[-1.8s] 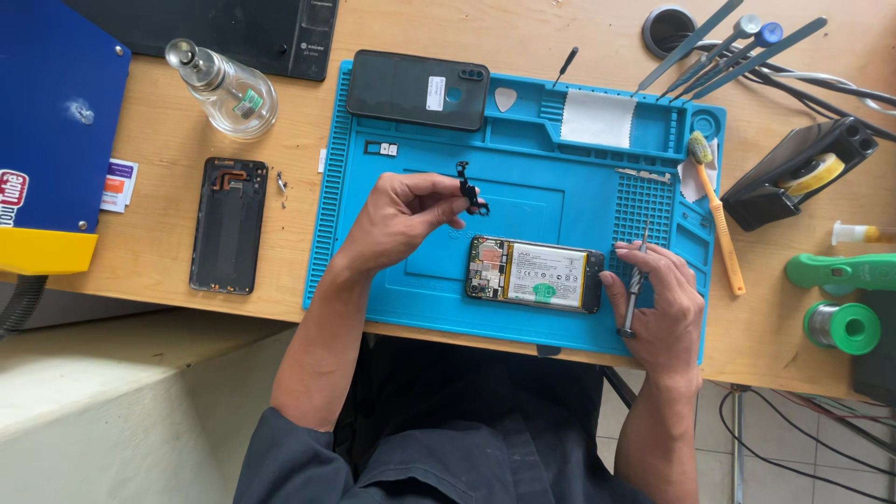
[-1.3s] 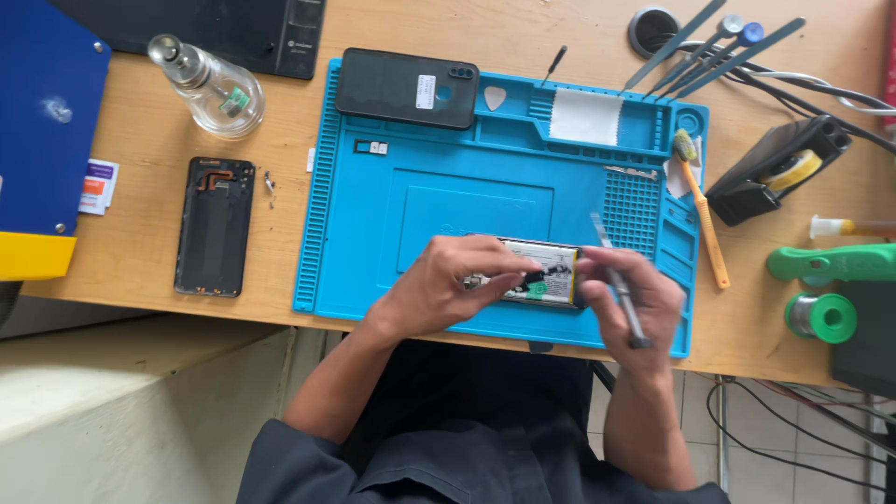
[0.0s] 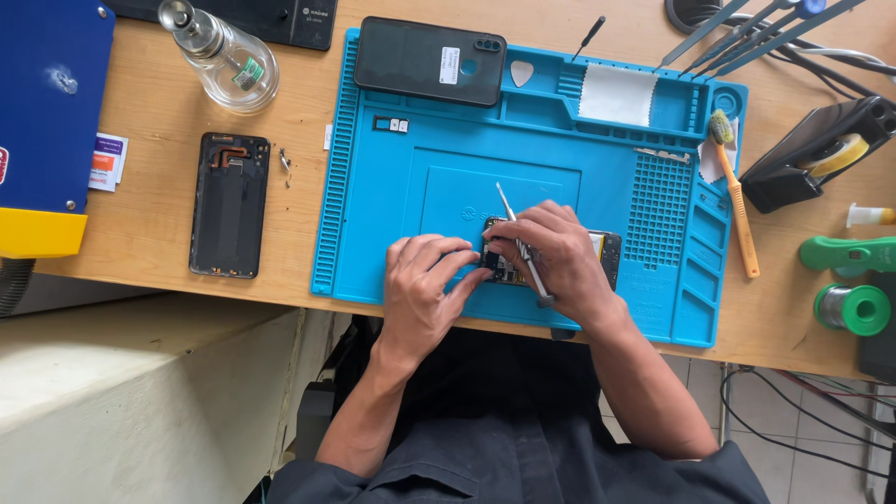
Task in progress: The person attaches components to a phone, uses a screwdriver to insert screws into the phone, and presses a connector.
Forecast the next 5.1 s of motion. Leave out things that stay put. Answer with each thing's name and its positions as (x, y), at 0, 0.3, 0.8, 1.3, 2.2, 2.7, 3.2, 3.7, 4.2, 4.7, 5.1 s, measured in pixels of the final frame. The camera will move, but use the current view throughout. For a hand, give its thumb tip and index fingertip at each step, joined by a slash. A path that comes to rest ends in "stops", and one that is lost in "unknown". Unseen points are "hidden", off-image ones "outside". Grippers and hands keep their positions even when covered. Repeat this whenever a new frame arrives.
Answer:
opened smartphone with exposed battery: (550, 258) (550, 258) (550, 258) (553, 257) (551, 255) (550, 256) (547, 258) (572, 284) (622, 301) (615, 303) (628, 304)
silver precision screwdriver: (525, 249) (521, 240) (531, 236) (529, 270) (518, 256) (529, 251) (556, 252) (639, 305) (678, 325) (669, 325) (676, 323)
left hand: (488, 269)/(478, 259) (489, 264)/(479, 264) (491, 263)/(483, 260) (484, 276)/(491, 245) (483, 277)/(488, 254) (484, 275)/(491, 246) (512, 268)/(492, 229) (556, 296)/(565, 272) (636, 308)/(635, 283) (609, 311)/(618, 282) (586, 292)/(606, 277)
right hand: (489, 242)/(488, 234) (488, 232)/(493, 222) (498, 230)/(498, 214) (495, 276)/(506, 263) (492, 280)/(493, 245) (492, 287)/(508, 244) (516, 287)/(542, 239) (621, 308)/(613, 262) (671, 315)/(662, 300) (637, 312)/(640, 302) (641, 314)/(644, 304)

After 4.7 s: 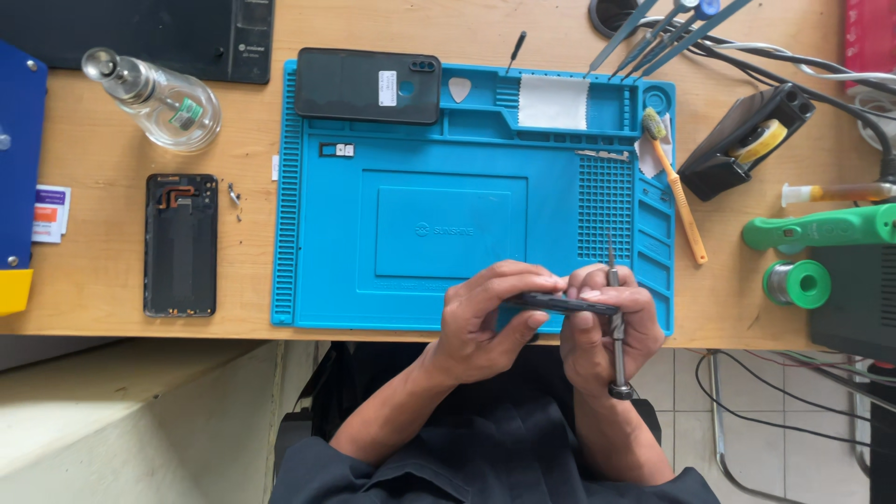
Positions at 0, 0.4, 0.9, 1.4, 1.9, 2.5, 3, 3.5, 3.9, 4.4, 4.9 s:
opened smartphone with exposed battery: (563, 302) (575, 302) (562, 300) (562, 297) (525, 271) (501, 259) (512, 269) stops
silver precision screwdriver: (616, 318) (621, 315) (615, 322) (619, 319) (611, 275) (548, 280) (554, 275) (653, 271) (674, 244) (687, 254) (690, 263)
small black plastic bracket: hidden hidden hidden hidden hidden (449, 234) (455, 262) stops
left hand: (550, 312)/(555, 283) (530, 296)/(545, 279) (535, 302)/(552, 285) (522, 302)/(530, 285) (494, 266)/(493, 250) (444, 266)/(434, 264) (452, 268)/(455, 248) (455, 271)/(455, 254) (449, 270)/(457, 248) (449, 269)/(454, 248) (450, 271)/(452, 242)
right hand: (585, 309)/(589, 299) (587, 311)/(591, 300) (557, 302)/(563, 295) (551, 302)/(580, 287) (574, 254)/(578, 229) (506, 300)/(521, 238) (529, 312)/(517, 254) (660, 276)/(642, 244) (657, 248)/(677, 222) (675, 246)/(684, 232) (679, 256)/(688, 240)

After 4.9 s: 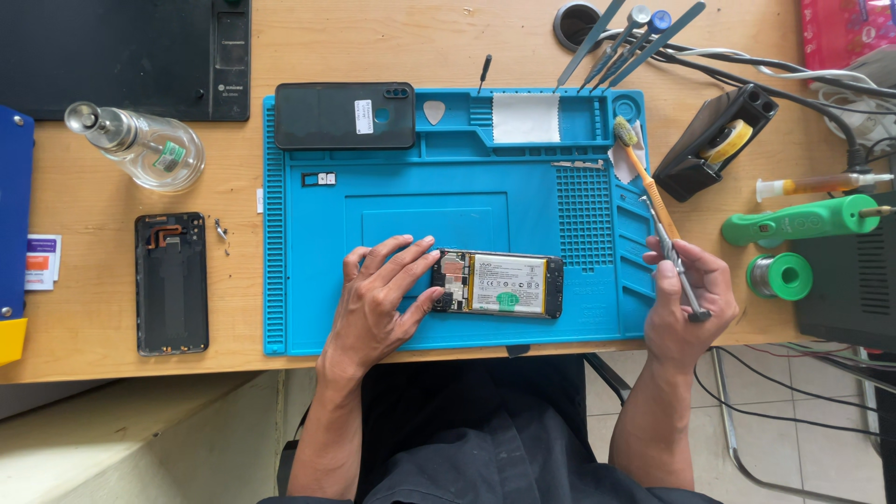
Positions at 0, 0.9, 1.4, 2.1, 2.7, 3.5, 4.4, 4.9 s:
silver precision screwdriver: (673, 263) (519, 303) (520, 302) (517, 299) (516, 300) (530, 273) (515, 243) (513, 244)
left hand: (439, 288)/(439, 258) (448, 285)/(450, 261) (443, 277)/(446, 270) (439, 274)/(443, 271) (437, 273)/(443, 274) (435, 268)/(440, 264) (406, 260)/(427, 236) (424, 262)/(428, 238)
right hand: (662, 256)/(670, 241) (509, 311)/(511, 293) (510, 308)/(512, 293) (501, 310)/(506, 295) (500, 306)/(505, 292) (516, 278)/(583, 247) (503, 242)/(540, 223) (502, 242)/(538, 230)

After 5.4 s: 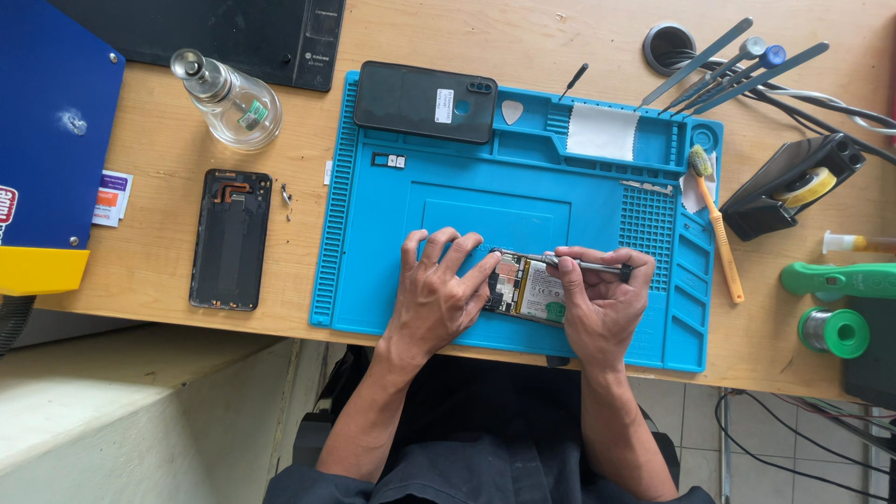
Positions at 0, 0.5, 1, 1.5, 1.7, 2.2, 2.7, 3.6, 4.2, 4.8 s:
silver precision screwdriver: (577, 263) (572, 267) (571, 269) (556, 266) (532, 263) (530, 251) (528, 239) (535, 250) (573, 254) (563, 264)
left hand: (482, 275)/(496, 260) (481, 277)/(497, 261) (482, 277)/(495, 261) (482, 279)/(494, 263) (481, 277)/(494, 263) (456, 265)/(468, 248) (468, 267)/(469, 253) (446, 266)/(466, 250) (458, 274)/(475, 255) (478, 305)/(484, 283)
right hand: (565, 260)/(602, 257) (560, 265)/(596, 264) (558, 265)/(594, 265) (531, 266)/(551, 262) (523, 267)/(521, 261) (495, 256)/(482, 240) (504, 247)/(507, 211) (518, 260)/(543, 240) (559, 247)/(600, 236) (549, 260)/(590, 245)

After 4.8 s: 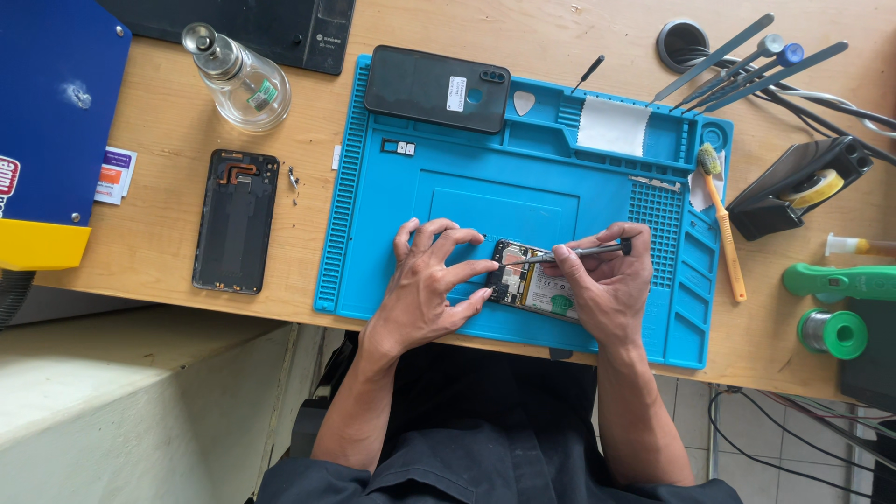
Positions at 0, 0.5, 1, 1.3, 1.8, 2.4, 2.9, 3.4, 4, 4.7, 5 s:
silver precision screwdriver: (574, 253) (573, 254) hidden hidden hidden hidden hidden (550, 240) (559, 259) stops
left hand: (487, 292)/(493, 270) (486, 293)/(495, 270) (488, 291)/(495, 266) (489, 291)/(492, 267) (491, 291)/(494, 264) (491, 292)/(493, 266) (496, 298)/(477, 278) (487, 265)/(468, 260) (482, 262)/(481, 249) (479, 260)/(481, 257) (479, 260)/(480, 257)
right hand: (560, 248)/(601, 235) (560, 249)/(599, 238) (520, 286)/(486, 266) (500, 271)/(480, 255) (509, 265)/(508, 240) (503, 265)/(497, 238) (508, 268)/(501, 248) (533, 245)/(571, 234) (536, 270)/(583, 252) stops

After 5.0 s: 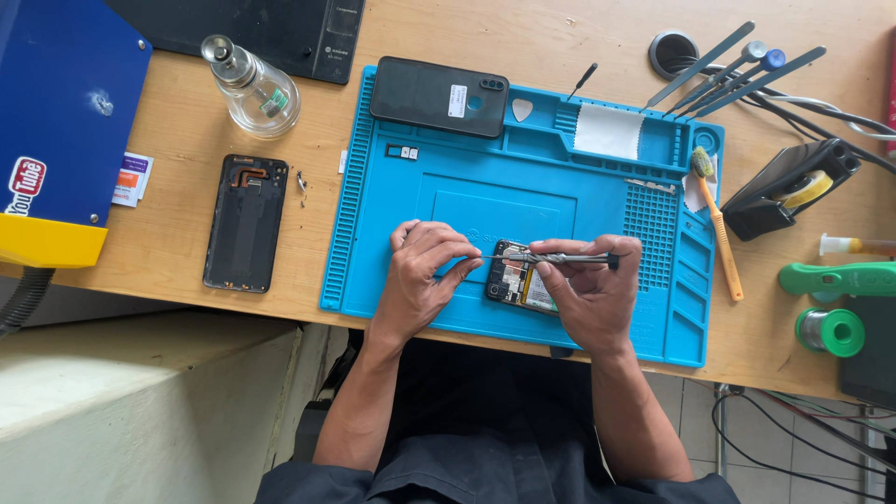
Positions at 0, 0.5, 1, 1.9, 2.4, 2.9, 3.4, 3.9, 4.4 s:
silver precision screwdriver: (560, 258) (561, 283) (561, 300) hidden hidden hidden (556, 308) (544, 319) (548, 319)
left hand: (480, 258)/(481, 256) (489, 314)/(490, 312) (493, 325)/(490, 322) (493, 321)/(492, 320) (492, 319)/(492, 319) stops
right hand: (539, 268)/(584, 250) (545, 291)/(574, 278) (536, 308)/(558, 295) (509, 300)/(490, 284) (510, 306)/(500, 294) (517, 294)/(527, 267) (529, 309)/(531, 284) (521, 324)/(547, 306) (521, 322)/(550, 307)

